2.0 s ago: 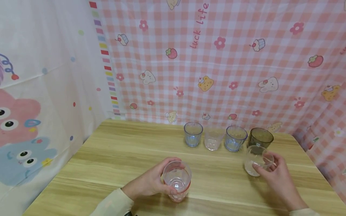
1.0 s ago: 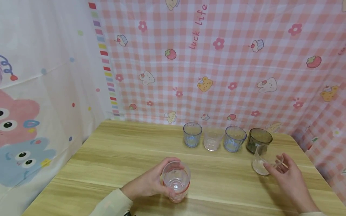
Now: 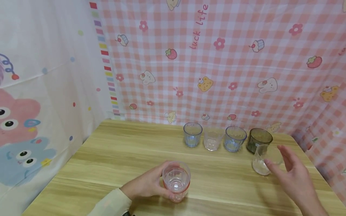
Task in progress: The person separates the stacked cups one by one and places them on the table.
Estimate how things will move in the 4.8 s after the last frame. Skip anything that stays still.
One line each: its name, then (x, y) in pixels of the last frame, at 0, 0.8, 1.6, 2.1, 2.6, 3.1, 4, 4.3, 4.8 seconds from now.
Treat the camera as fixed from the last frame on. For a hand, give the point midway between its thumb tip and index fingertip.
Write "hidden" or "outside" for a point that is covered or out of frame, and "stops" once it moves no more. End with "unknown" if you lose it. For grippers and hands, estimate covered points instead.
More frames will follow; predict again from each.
right hand: (269, 149) (258, 149) (236, 148) (221, 151) (201, 161) (189, 169) (178, 170) stops

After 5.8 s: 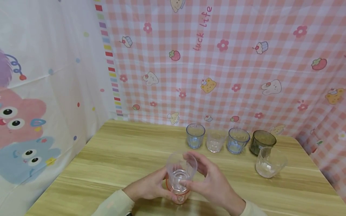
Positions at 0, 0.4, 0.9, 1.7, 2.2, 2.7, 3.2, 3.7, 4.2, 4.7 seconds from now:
clear faceted plastic cup: (181, 172) (183, 168) (191, 165) (209, 161) (220, 159) (228, 158) (236, 160) (240, 161) stops
right hand: (183, 163) (184, 160) (192, 157) (208, 153) (219, 152) (227, 151) (234, 152) (239, 154) stops

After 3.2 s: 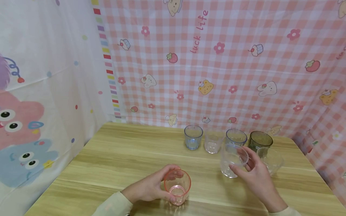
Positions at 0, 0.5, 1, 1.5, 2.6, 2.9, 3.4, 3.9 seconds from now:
pink translucent cup: (177, 187) (177, 187) (177, 187) (178, 186) (196, 174) (204, 167) (211, 158) (213, 156)
left hand: (178, 180) (178, 180) (178, 180) (179, 180) (197, 165) (204, 157) (210, 151) (213, 150)
right hand: (232, 153) (236, 154) stops

